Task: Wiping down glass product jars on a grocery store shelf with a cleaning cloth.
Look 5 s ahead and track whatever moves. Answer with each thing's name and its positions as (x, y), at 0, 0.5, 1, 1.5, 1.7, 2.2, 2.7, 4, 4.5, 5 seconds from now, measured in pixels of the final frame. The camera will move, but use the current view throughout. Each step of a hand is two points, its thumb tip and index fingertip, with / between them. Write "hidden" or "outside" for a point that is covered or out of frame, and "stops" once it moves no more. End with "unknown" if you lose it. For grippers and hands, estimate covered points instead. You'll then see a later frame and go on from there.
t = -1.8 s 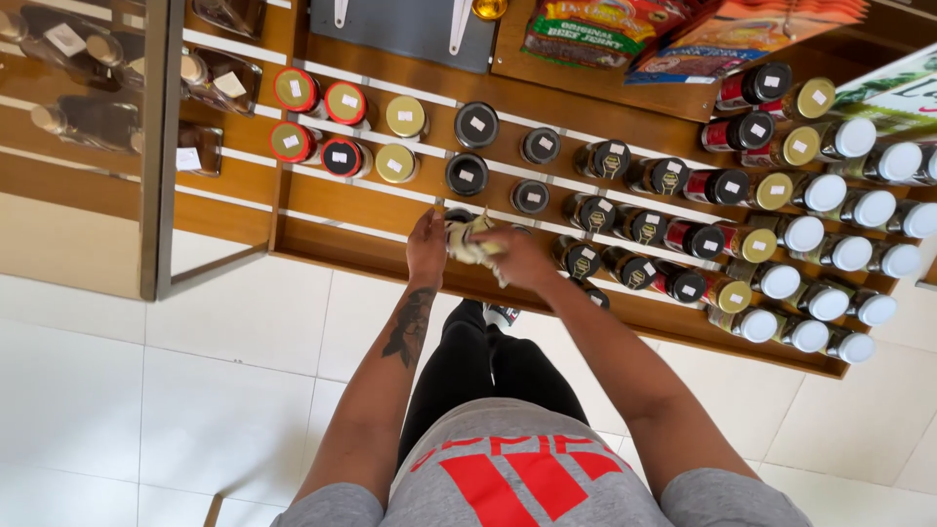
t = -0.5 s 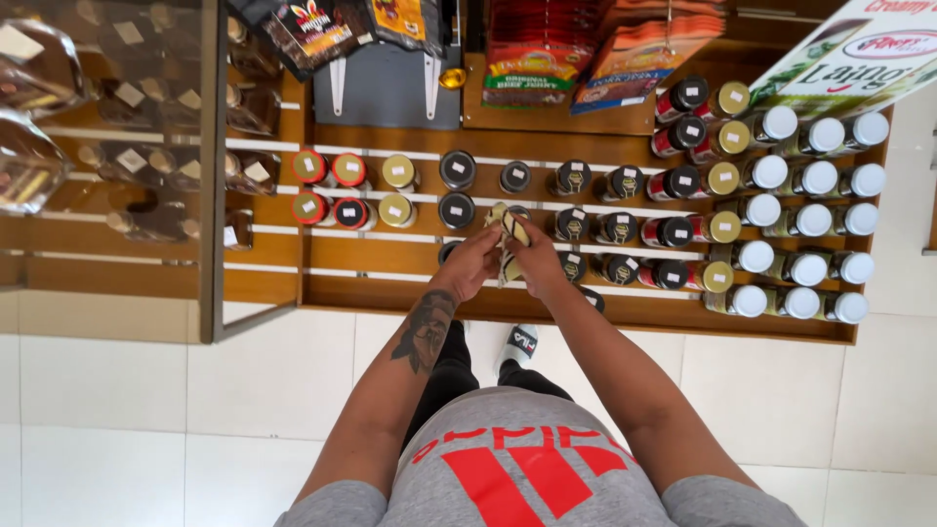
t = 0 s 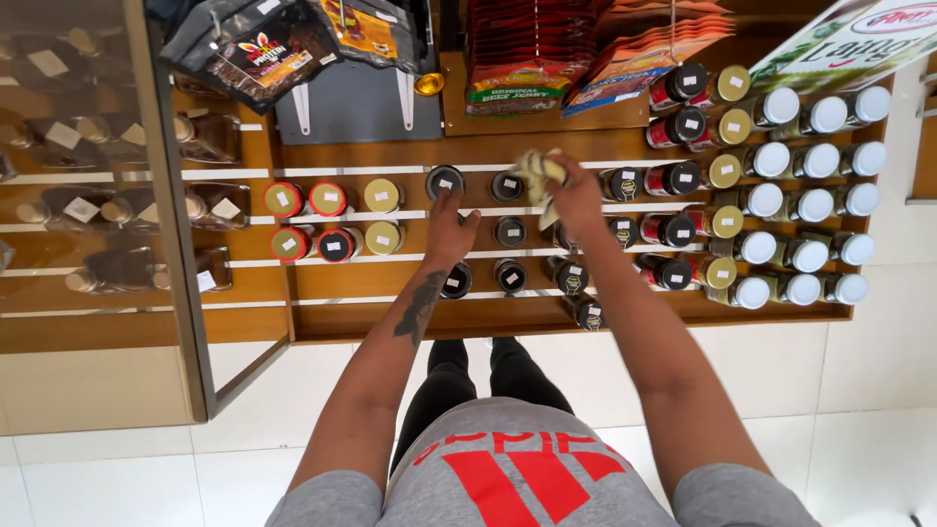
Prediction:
yellow striped cleaning cloth: (540, 180) (540, 138) (495, 154) (561, 150) (474, 152) (507, 168) (454, 249) (523, 254) (468, 266) (381, 249)
left hand: (476, 212)/(459, 188) (466, 222)/(450, 188) (467, 223)/(453, 188) (481, 221)/(465, 188) (468, 197)/(454, 167) (459, 217)/(454, 202) (443, 256)/(423, 227) (489, 269)/(490, 255) (414, 273)/(391, 253) (382, 262)/(361, 227)
right hand: (545, 186)/(547, 161) (540, 153)/(530, 136) (521, 161)/(505, 149) (567, 158)/(552, 148) (492, 161)/(478, 143) (508, 200)/(498, 165) (479, 267)/(447, 239) (523, 243)/(532, 220) (465, 266)/(469, 239) (398, 266)/(383, 236)

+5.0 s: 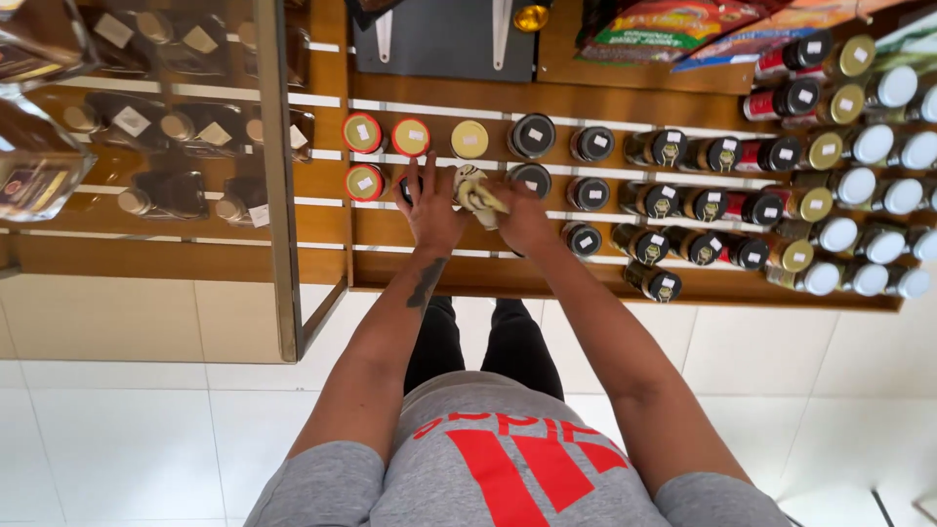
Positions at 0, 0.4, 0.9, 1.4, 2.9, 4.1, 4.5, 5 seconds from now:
yellow striped cleaning cloth: (479, 195) (467, 187) (481, 136) (446, 112) (451, 126) (474, 275) (460, 247) (418, 239)
left hand: (468, 209)/(453, 169) (467, 209)/(449, 171) (489, 213)/(461, 157) (446, 202)/(404, 159) (416, 212)/(353, 173) (439, 268)/(436, 263) (428, 292)/(407, 277) (404, 271)/(384, 252)
right hand: (494, 214)/(483, 180) (481, 220)/(456, 183) (496, 159)/(497, 119) (464, 137)/(465, 91) (476, 127)/(479, 107) (500, 261)/(499, 243) (483, 287)/(485, 254) (407, 266)/(408, 231)

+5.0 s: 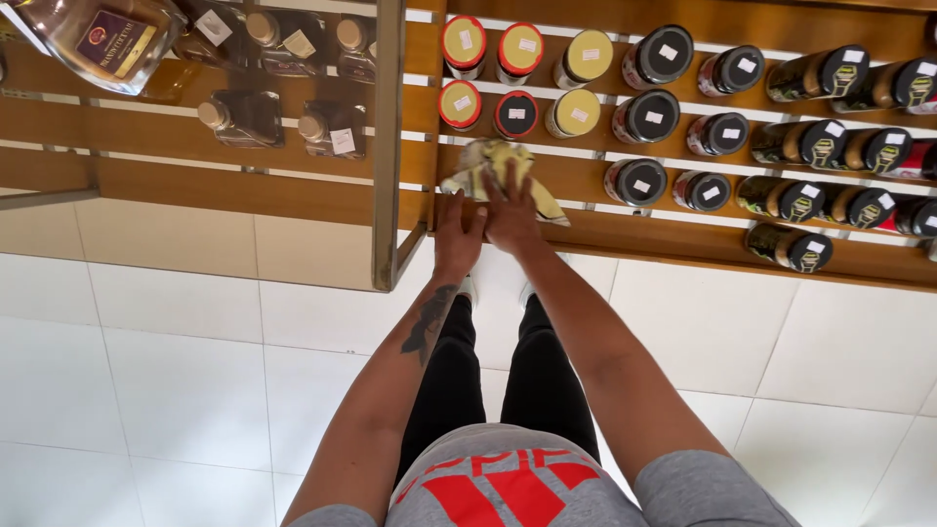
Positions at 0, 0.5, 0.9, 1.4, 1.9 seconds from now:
yellow striped cleaning cloth: (499, 177) (542, 200) (538, 205) (310, 217) (289, 159)
left hand: (483, 210)/(460, 190) (508, 230)/(489, 205) (534, 205)/(521, 180) (322, 261)/(292, 243) (369, 220)/(333, 149)
right hand: (484, 209)/(487, 169) (554, 236)/(545, 225) (548, 233)/(547, 220) (398, 266)/(350, 239) (366, 225)/(334, 171)

